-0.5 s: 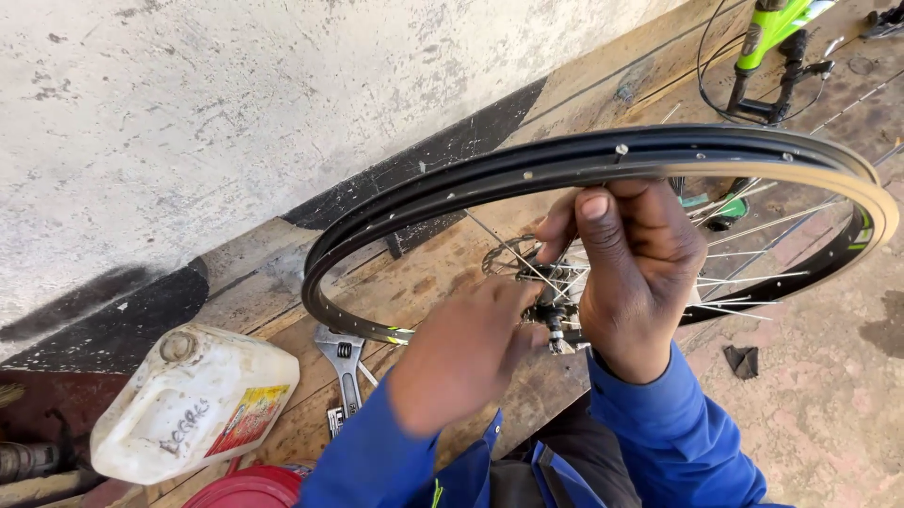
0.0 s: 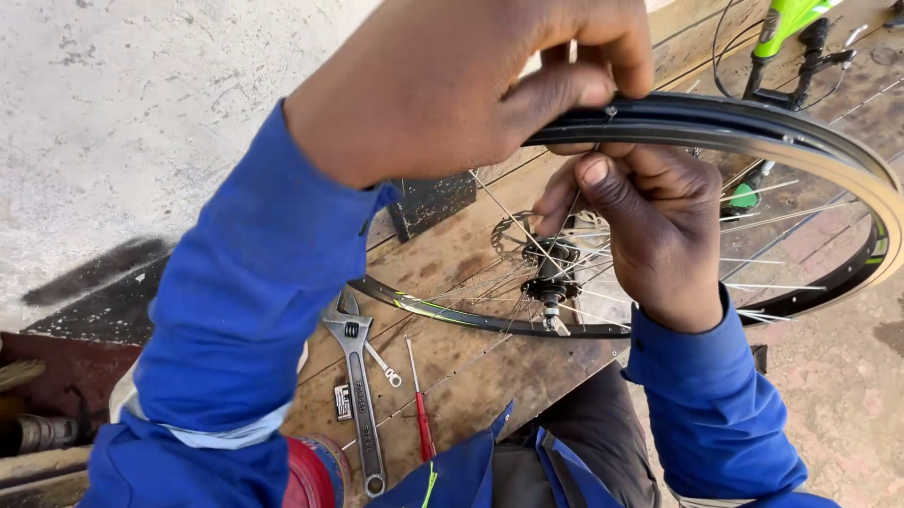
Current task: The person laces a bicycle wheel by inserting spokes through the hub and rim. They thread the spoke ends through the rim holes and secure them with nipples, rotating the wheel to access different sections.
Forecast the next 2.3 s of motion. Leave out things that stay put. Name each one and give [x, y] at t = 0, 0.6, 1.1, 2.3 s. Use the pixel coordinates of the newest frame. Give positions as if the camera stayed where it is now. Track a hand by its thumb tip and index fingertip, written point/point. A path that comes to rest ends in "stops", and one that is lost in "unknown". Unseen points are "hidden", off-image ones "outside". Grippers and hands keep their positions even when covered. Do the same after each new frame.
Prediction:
left hand: [607, 71]/[630, 77] [618, 107]/[637, 117] [610, 111]/[622, 117] [587, 123]/[605, 137]
right hand: [587, 163]/[560, 180] [592, 163]/[561, 174] [588, 176]/[552, 162] [565, 188]/[532, 175]

